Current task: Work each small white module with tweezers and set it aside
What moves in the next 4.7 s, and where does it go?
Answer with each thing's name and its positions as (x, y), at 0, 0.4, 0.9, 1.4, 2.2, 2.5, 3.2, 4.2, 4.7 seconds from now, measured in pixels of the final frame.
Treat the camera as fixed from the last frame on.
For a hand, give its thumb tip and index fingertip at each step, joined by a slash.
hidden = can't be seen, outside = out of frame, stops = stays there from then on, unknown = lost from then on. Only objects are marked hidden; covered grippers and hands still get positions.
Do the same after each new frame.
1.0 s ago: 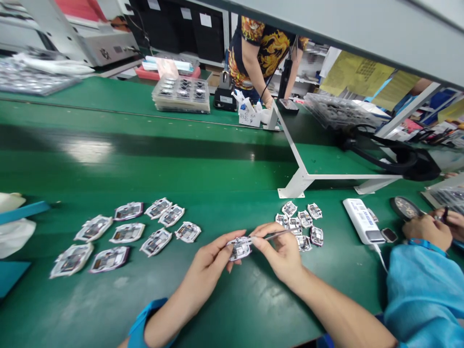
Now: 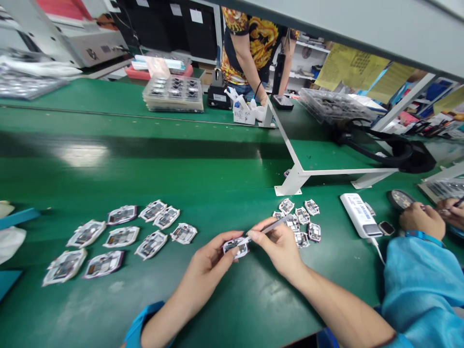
left hand: (240, 249)/(243, 236) (239, 249)/(242, 236) (242, 252)/(244, 236) (242, 249)/(245, 235) (235, 239)/(242, 236) (237, 240)/(244, 237) (236, 247)/(244, 239) (237, 251)/(243, 238) (236, 245)/(245, 238)

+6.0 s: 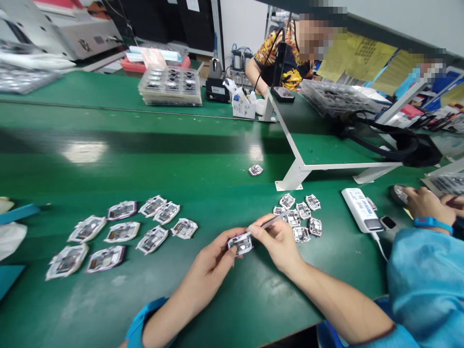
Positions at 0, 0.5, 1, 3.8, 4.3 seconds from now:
metal tweezers: (267, 224) (266, 225) (267, 225) (265, 237) (265, 237)
small white module: (255, 170) (255, 170) (255, 170) (255, 170) (243, 171)
left hand: (239, 246)/(247, 234) (240, 246)/(245, 232) (238, 245)/(245, 232) (205, 215)/(207, 204) (238, 177)/(231, 171)
right hand: (249, 227)/(253, 229) (250, 226)/(252, 230) (249, 228)/(251, 230) (244, 242)/(248, 241) (246, 240)/(248, 235)

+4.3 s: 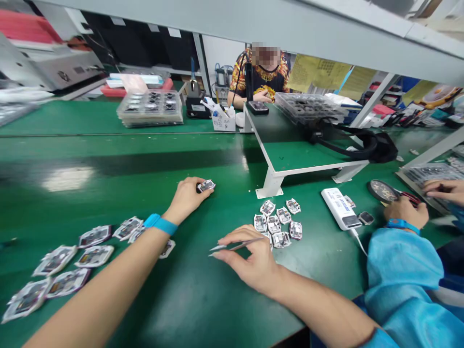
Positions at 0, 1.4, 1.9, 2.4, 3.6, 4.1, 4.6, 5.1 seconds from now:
metal tweezers: (233, 247) (245, 233) (236, 254) (236, 276) (239, 233) stops
small white module: (207, 186) (176, 253) (174, 255) (168, 258) (178, 254) (186, 256) stops
left hand: (216, 190)/(210, 185) (218, 257)/(216, 237) (219, 258)/(217, 238) (208, 247)/(218, 237) (213, 253)/(219, 240) (216, 258)/(221, 243) (217, 259)/(221, 243) (214, 252)/(220, 239)
right hand: (213, 253)/(215, 248) (227, 238)/(226, 235) (213, 255)/(211, 256) (206, 272)/(198, 276) (223, 238)/(226, 238) stops

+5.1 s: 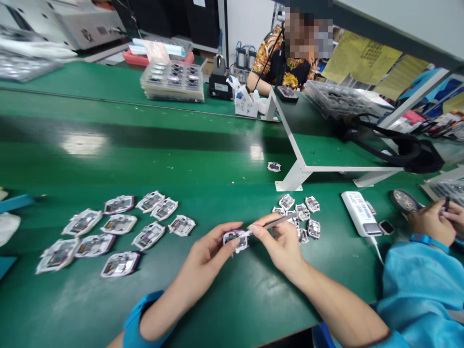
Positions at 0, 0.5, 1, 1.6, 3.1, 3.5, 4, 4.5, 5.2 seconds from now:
metal tweezers: (270, 224) (268, 230) (267, 228) (267, 225) (268, 223) (268, 226) (254, 232) (252, 230) (276, 225)
small white module: (236, 241) (235, 240) (237, 244) (239, 240) (237, 239) (168, 249) (162, 252) stops
small white module: (274, 166) (274, 166) (274, 166) (274, 166) (274, 166) (274, 166) (274, 166) (260, 165) (269, 238)
left hand: (241, 239)/(243, 225) (240, 234)/(242, 230) (237, 230)/(244, 231) (235, 237)/(243, 230) (242, 246)/(246, 230) (176, 251)/(173, 239) (229, 193)/(224, 181) (251, 168)/(248, 163) (245, 244)/(243, 223)
right hand: (252, 226)/(253, 227) (249, 231)/(248, 232) (246, 233)/(248, 233) (249, 228)/(250, 228) (251, 226)/(252, 227) (254, 227)/(255, 227) (239, 240)/(241, 240) (237, 240)/(241, 237) (257, 226)/(255, 226)

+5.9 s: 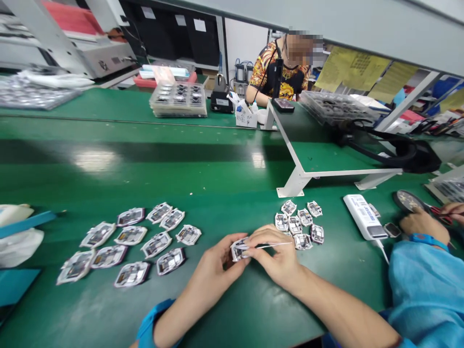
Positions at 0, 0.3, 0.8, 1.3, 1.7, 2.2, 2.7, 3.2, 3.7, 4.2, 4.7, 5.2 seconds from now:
metal tweezers: (268, 245) (268, 232) (265, 232) (264, 232) (263, 234) (268, 228) (268, 228) (270, 229) (268, 236) (267, 232) stops
left hand: (250, 257)/(248, 239) (243, 244)/(245, 233) (239, 241)/(244, 238) (240, 242)/(244, 239) (243, 242)/(245, 236) (244, 248)/(245, 237) (246, 252)/(246, 238) (244, 243)/(245, 236) (243, 238)/(242, 235) (239, 240)/(246, 238) (242, 244)/(248, 237) (244, 249)/(249, 238)
right hand: (245, 248)/(245, 250) (254, 233)/(253, 234) (252, 233)/(253, 234) (253, 234)/(254, 232) (252, 238)/(252, 237) (254, 232)/(255, 232) (255, 230)/(257, 231) (254, 231)/(255, 233) (250, 237)/(249, 240) (249, 235)/(252, 237) (251, 232)/(252, 234) (252, 232)/(253, 234)

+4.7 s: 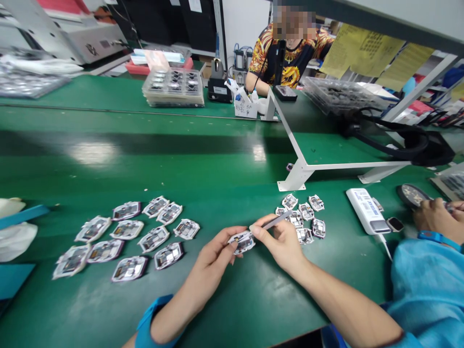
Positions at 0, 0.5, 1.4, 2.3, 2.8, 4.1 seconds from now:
metal tweezers: (268, 225) (266, 224) (263, 227) (268, 227) (268, 235) (260, 241)
small white module: (242, 242) (242, 243) (242, 246) (236, 242) (66, 284) (97, 283)
left hand: (241, 240)/(247, 232) (243, 245)/(248, 234) (240, 246)/(249, 239) (243, 255)/(245, 230) (102, 275)/(82, 266) (122, 246)/(123, 236)
right hand: (251, 227)/(251, 229) (251, 227)/(252, 229) (251, 228)/(251, 231) (258, 227)/(258, 227) (255, 237)/(254, 236) (243, 244)/(245, 244)

